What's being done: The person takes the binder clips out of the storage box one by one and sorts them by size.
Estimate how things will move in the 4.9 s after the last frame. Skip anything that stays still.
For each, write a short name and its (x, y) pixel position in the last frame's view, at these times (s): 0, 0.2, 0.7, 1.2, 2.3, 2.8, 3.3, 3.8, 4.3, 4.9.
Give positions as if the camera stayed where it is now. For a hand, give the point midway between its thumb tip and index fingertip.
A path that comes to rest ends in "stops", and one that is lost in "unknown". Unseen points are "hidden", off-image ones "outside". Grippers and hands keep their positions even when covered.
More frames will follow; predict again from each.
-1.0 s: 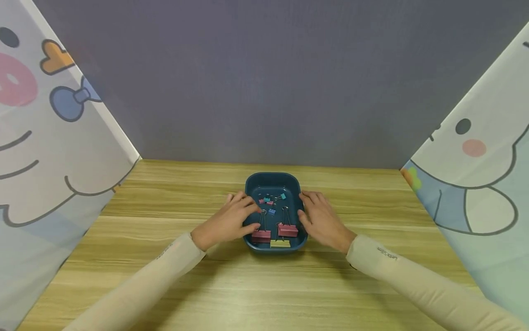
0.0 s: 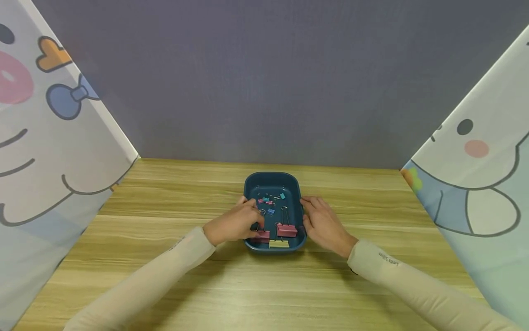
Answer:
large pink binder clip: (261, 235) (261, 235) (263, 234) (263, 233) (265, 226) (261, 213) (244, 203) (224, 199) (226, 205) (227, 206)
left hand: (259, 239) (259, 240) (260, 240) (260, 239) (259, 231) (254, 216) (235, 206) (216, 203) (218, 208) (221, 210)

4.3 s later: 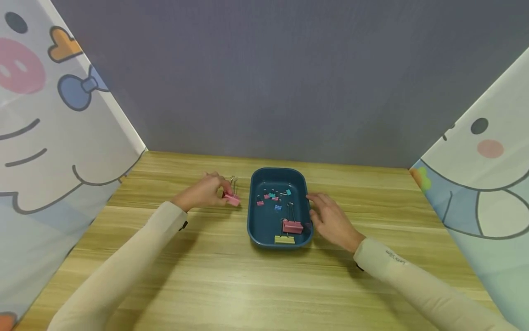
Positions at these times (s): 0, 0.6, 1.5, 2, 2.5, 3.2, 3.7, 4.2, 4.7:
left hand: (225, 203) (227, 205) (229, 203) (230, 200) (230, 194) (230, 185) (245, 188) (257, 195) (267, 202)

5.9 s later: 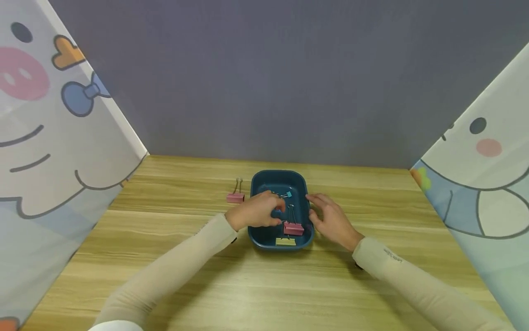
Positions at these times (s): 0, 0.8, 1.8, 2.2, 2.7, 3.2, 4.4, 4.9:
large pink binder clip: (293, 229) (293, 229) (295, 230) (295, 230) (291, 216) (282, 207) (228, 192) (218, 195)
left hand: (282, 222) (287, 233) (290, 235) (289, 234) (285, 218) (275, 210) (217, 195) (206, 198)

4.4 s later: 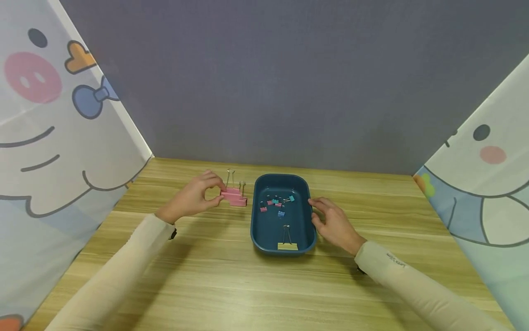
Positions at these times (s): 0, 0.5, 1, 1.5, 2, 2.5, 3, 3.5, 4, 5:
large pink binder clip: (231, 194) (222, 197) (217, 198) (220, 201) stops
left hand: (221, 197) (210, 200) (206, 201) (209, 204) (209, 206) (212, 199) (223, 201) (239, 206) (251, 210) (281, 231)

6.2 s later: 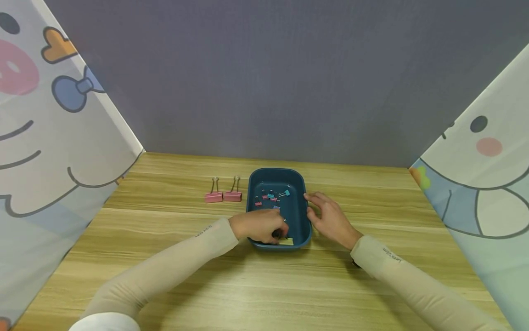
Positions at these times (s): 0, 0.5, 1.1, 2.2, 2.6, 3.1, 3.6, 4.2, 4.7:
large yellow binder clip: (285, 242) (284, 241) (282, 236) (260, 208) (246, 204) (224, 201) (201, 195) (193, 196) (194, 198)
left hand: (280, 249) (278, 248) (275, 239) (251, 211) (237, 207) (213, 205) (190, 199) (179, 199) (182, 201)

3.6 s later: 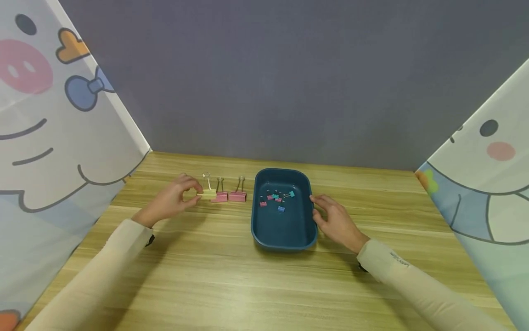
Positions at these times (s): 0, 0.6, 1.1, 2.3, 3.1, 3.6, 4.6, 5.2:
left hand: (196, 198) (185, 198) (187, 200) (197, 192) (236, 190) (250, 193) (276, 202) (279, 204)

